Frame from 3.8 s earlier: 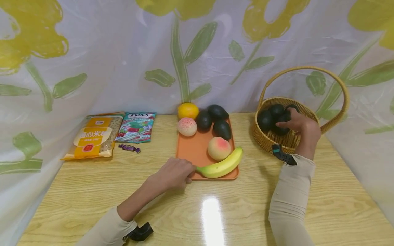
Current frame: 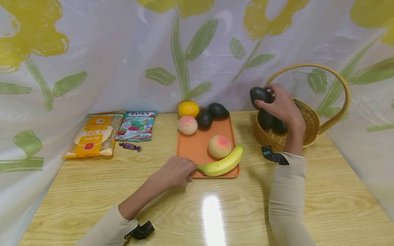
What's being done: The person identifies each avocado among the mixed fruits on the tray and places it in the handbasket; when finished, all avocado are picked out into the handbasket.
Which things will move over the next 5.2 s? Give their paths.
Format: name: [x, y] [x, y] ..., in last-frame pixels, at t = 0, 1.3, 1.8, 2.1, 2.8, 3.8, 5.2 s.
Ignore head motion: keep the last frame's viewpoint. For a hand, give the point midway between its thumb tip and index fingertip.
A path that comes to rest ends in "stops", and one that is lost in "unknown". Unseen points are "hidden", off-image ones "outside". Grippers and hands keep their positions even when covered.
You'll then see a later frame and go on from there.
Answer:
dark green avocado: [261, 96] [297, 126] [297, 126] [300, 127] stops
dark green avocado: [204, 119] [204, 119] [204, 119] [204, 119] [204, 119] [204, 119] [241, 105]
right hand: [254, 96] [297, 120] [294, 119] [289, 117] [255, 100] [197, 120] [235, 107]

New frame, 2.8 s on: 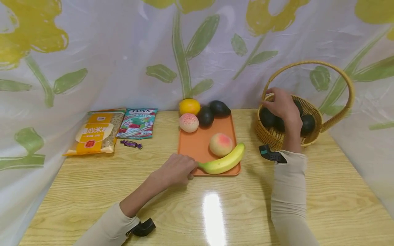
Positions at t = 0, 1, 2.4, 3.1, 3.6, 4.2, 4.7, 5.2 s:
dark green avocado: [206, 117] [205, 117] [243, 103] [275, 126] [274, 130] stops
right hand: [257, 98] [198, 118] [237, 105] [270, 124] [269, 130] [269, 126] [265, 119] [239, 103]

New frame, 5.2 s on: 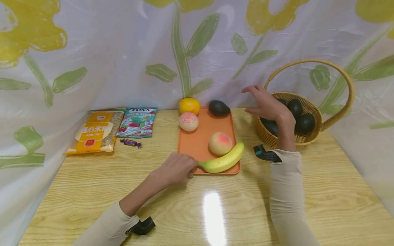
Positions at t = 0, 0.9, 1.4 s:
right hand: [239, 103] [212, 114] [216, 111]

